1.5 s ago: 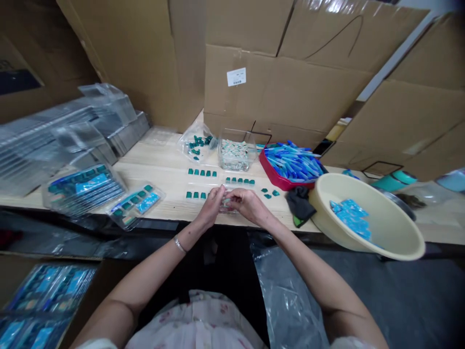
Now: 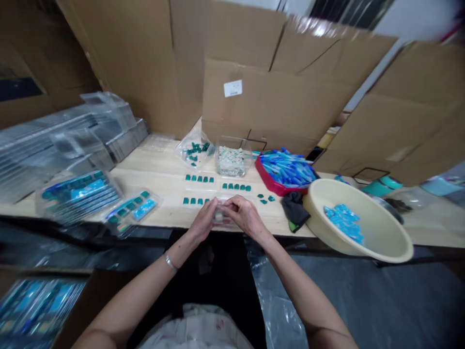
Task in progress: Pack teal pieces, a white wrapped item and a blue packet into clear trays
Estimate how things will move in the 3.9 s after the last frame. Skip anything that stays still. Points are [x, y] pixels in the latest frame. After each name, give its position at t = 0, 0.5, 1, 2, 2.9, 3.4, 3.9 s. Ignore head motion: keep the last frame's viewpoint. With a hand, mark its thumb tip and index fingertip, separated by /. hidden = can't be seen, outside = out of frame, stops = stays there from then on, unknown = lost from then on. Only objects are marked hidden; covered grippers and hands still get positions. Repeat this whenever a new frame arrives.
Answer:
clear plastic tray: [227, 215] [223, 208] [228, 201] [238, 219] [244, 217] [217, 220] [149, 257]
small white wrapped item: [219, 216] [206, 211] [210, 204] [220, 220] [228, 222] [199, 230] [127, 279]
blue pen: hidden hidden hidden [235, 204] [238, 202] [208, 206] [137, 244]
light blue packet: hidden hidden hidden hidden [289, 207] [223, 224] [158, 257]
left hand: [218, 199]/[223, 203] [211, 197]/[213, 198] [211, 190]/[213, 193] [224, 206]/[227, 207] [227, 204]/[231, 207] [196, 213]/[201, 214] [127, 259]/[132, 252]
right hand: [226, 205]/[226, 205] [257, 154]/[256, 150] [268, 161]/[269, 159] unknown

